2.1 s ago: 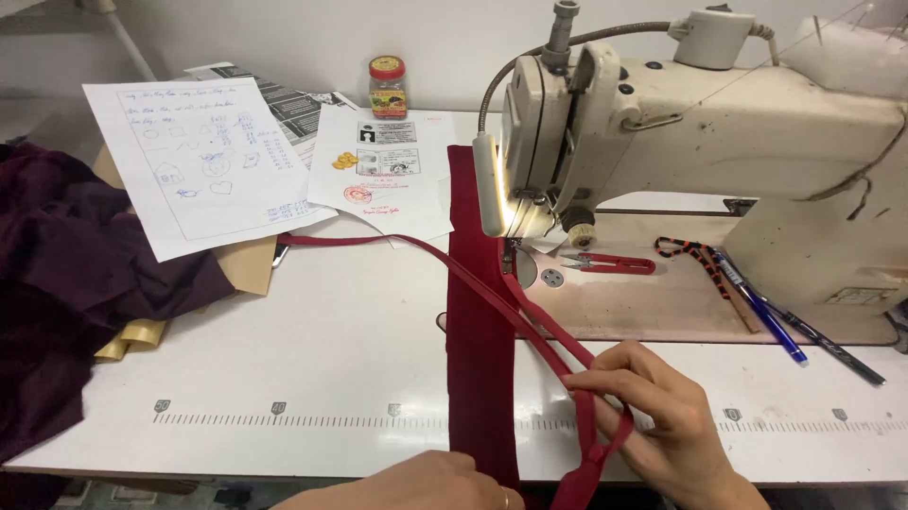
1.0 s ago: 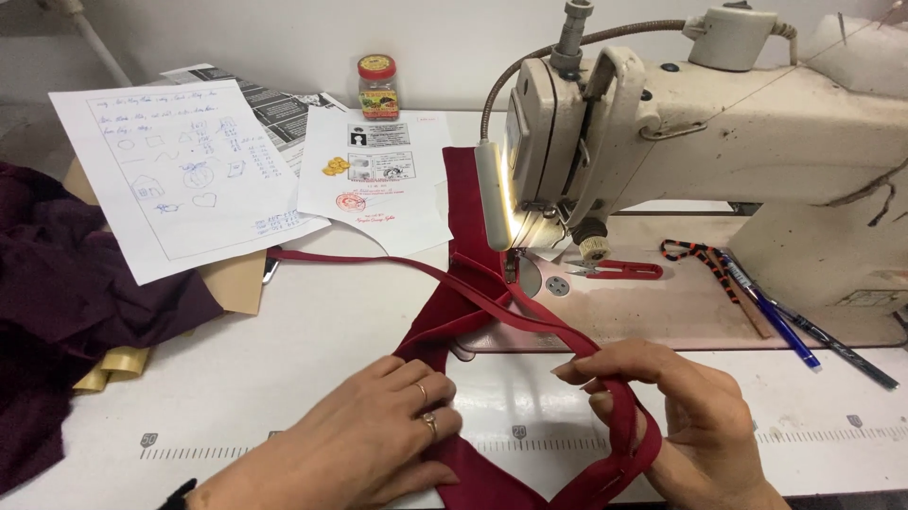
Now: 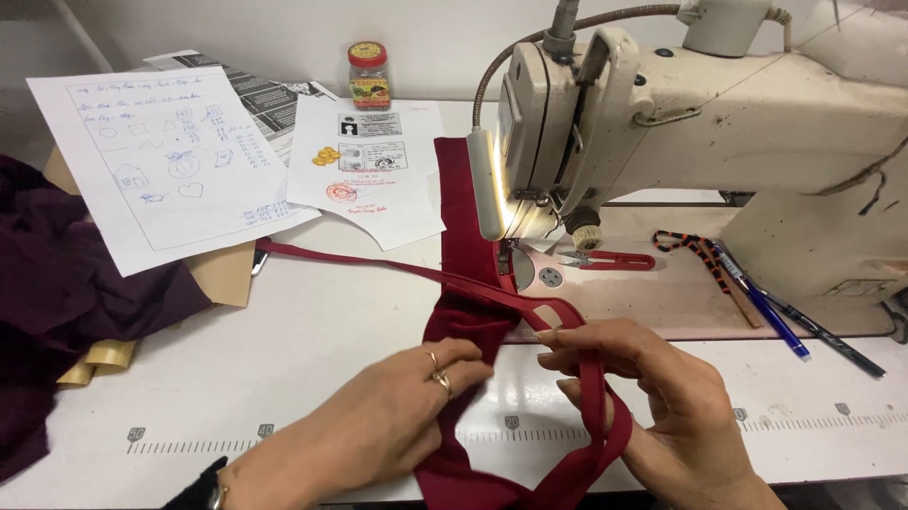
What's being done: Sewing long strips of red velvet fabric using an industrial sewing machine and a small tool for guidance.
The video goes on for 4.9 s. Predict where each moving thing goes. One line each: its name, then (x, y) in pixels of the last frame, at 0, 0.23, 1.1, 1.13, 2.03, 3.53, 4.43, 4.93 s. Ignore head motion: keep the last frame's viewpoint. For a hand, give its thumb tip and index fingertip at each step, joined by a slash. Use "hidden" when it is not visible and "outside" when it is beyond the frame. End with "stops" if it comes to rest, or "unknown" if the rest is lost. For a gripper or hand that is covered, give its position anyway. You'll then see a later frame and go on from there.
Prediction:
wide red velvet strip: (468, 329) (473, 337) (479, 347) (485, 340) (490, 337) (469, 279) (467, 256) (467, 282)
narrow red fabric ribbon: (593, 397) (586, 399) (507, 374) (510, 371) (535, 384) (511, 308) stops
left hand: (437, 423)/(492, 377) (481, 457)/(460, 403) (477, 324)/(471, 324) (467, 323)/(457, 327) (487, 356)/(479, 317) (505, 334)/(498, 350) (510, 329)/(513, 308) (520, 351)/(514, 349)
right hand: (566, 387)/(555, 339) (555, 389)/(551, 335) (522, 447)/(498, 390) (523, 442)/(500, 384) (518, 427)/(524, 431) (558, 276)/(535, 258) (563, 273)/(531, 263) (575, 269)/(547, 268)

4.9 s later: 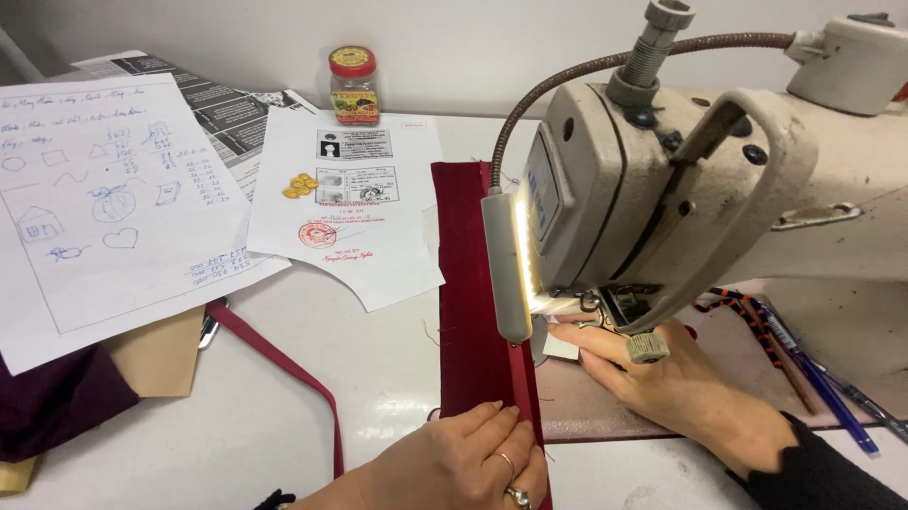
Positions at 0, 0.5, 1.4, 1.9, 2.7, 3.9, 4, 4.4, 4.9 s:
small white guide card: (563, 341) (573, 346) (573, 359) (576, 351) (571, 382) (534, 365) (535, 364) (535, 369) (537, 381)
left hand: (539, 458)/(530, 452) (533, 483)/(537, 474) (534, 451)/(531, 443) (523, 469)/(537, 455) (533, 467)/(538, 459) (528, 479)/(537, 447) (530, 473)/(535, 463) (530, 469)/(539, 462) (528, 459)/(540, 446)
right hand: (602, 339)/(567, 335) (589, 372)/(565, 349) (584, 374)/(561, 344) (589, 364)/(559, 337) (594, 382)/(552, 361) (559, 397)/(527, 387) (559, 393)/(529, 385) (557, 408)/(529, 395) (557, 408)/(531, 399)

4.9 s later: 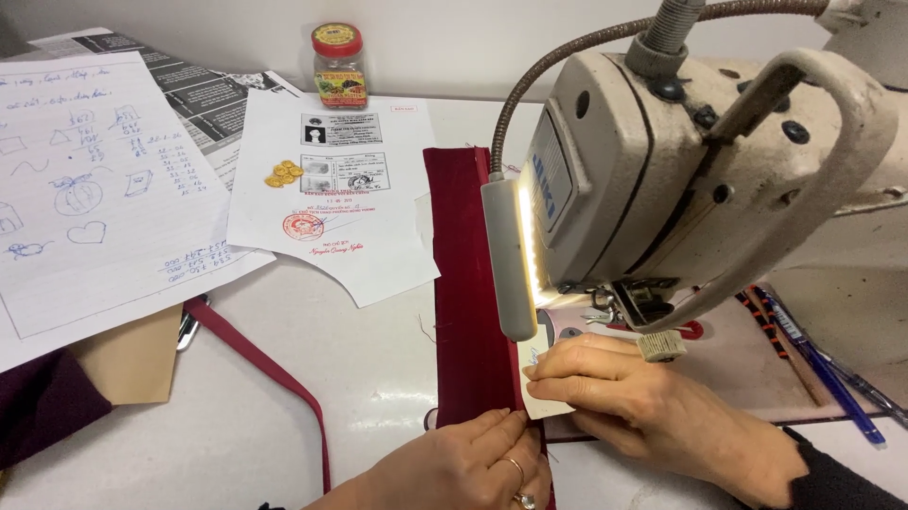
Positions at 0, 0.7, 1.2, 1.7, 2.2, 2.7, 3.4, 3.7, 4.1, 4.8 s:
wide red velvet strip: (471, 357) (472, 358) (472, 357) (471, 352) (467, 339) (469, 334) (468, 330) (465, 317) (465, 315) (470, 324)
narrow red fabric ribbon: (519, 394) (522, 391) (521, 392) (517, 385) (515, 372) (543, 458) (541, 462) (539, 455) (540, 453) (554, 461)
small white guide card: (538, 377) (548, 347) (545, 387) (540, 383) (539, 368) (544, 343) (539, 364) (545, 358) (548, 364) (588, 330)
left hand: (528, 458)/(540, 443) (529, 458)/(535, 457) (531, 453)/(533, 454) (520, 438)/(524, 455) (531, 420)/(509, 444) (538, 408)/(530, 411) (535, 394)/(510, 415) (538, 382)/(530, 369) (533, 380)/(525, 376) (537, 449)/(534, 421)
right hand: (559, 405)/(531, 396) (551, 381)/(530, 363) (562, 385)/(533, 387) (558, 388)/(527, 385) (545, 373)/(522, 366) (549, 355)/(529, 354) (555, 365)/(525, 371) (548, 360)/(525, 348) (553, 360)/(528, 350) (629, 311)/(627, 325)

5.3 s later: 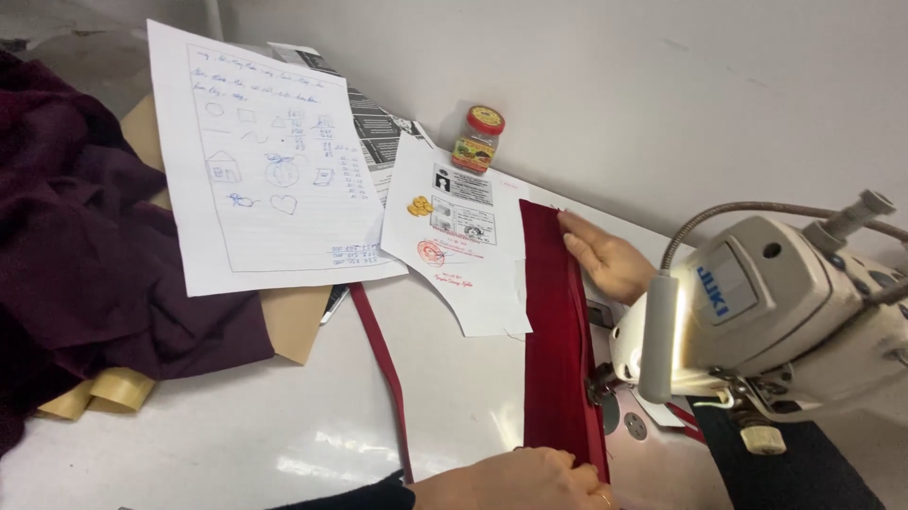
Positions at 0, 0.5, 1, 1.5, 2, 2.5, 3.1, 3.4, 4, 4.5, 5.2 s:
wide red velvet strip: (558, 371) (565, 373) (559, 362) (563, 337) (566, 336) (564, 334) (564, 333) (565, 334) (565, 334) (561, 324) (560, 322)
narrow red fabric ribbon: (597, 439) (605, 434) (596, 429) (583, 350) stops
left hand: outside (611, 495)/(601, 489) (616, 487)/(553, 466) (563, 402)/(524, 423) (554, 395)/(550, 384) (547, 382)/(542, 384) (541, 373)/(539, 383) (540, 377)/(542, 384) (550, 392)/(536, 393) (543, 376)/(533, 387) (538, 362)/(532, 387)
right hand: (566, 247)/(555, 222) (589, 204)/(589, 192) (609, 211)/(606, 193) (589, 228)/(589, 206) (580, 264)/(574, 234) (577, 283)/(570, 235) (577, 286)/(570, 234) (585, 253)/(585, 221) (598, 249)/(589, 242) (599, 253)/(595, 239) (599, 282)/(593, 246)

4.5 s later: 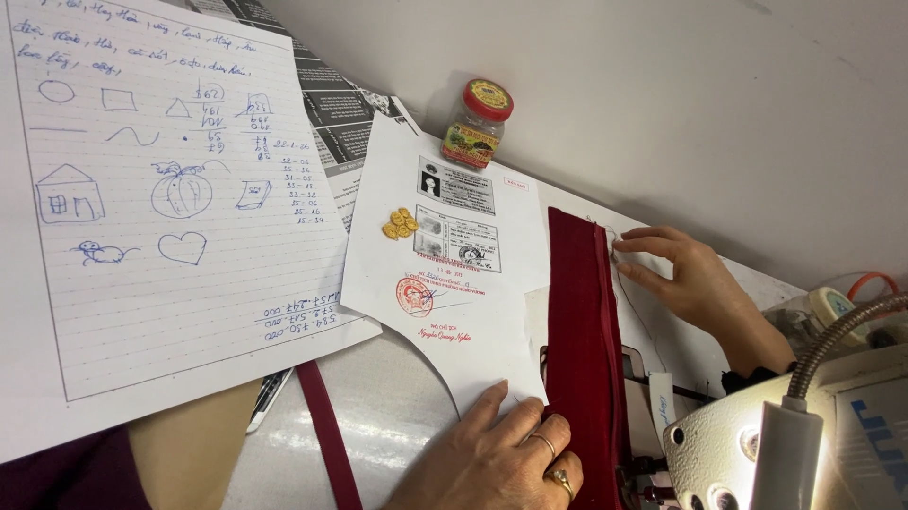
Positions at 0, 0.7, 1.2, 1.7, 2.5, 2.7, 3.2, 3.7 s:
left hand: (560, 459)/(546, 472) (554, 443)/(546, 475) stops
right hand: (621, 270)/(614, 249) (620, 307)/(610, 257) (620, 306)/(610, 256) (620, 306)/(609, 256) (619, 305)/(609, 256) (619, 305)/(609, 255) (600, 324)/(600, 243) (614, 314)/(598, 248)

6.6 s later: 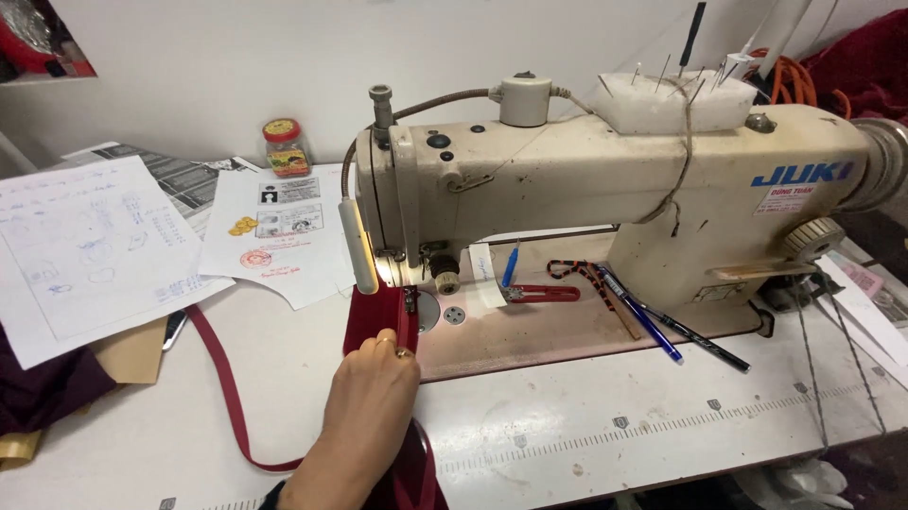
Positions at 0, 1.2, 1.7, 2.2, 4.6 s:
wide red velvet strip: (372, 317) (379, 360) (377, 360) (374, 357) hidden
narrow red fabric ribbon: (407, 340) (405, 402) (399, 406) (395, 403) hidden
red thread snips: (539, 293) (447, 380) (435, 380) (434, 375) (905, 263)
left hand: (377, 385)/(396, 390) (418, 451)/(400, 437) (426, 452)/(395, 435) (425, 450)/(393, 441) unknown

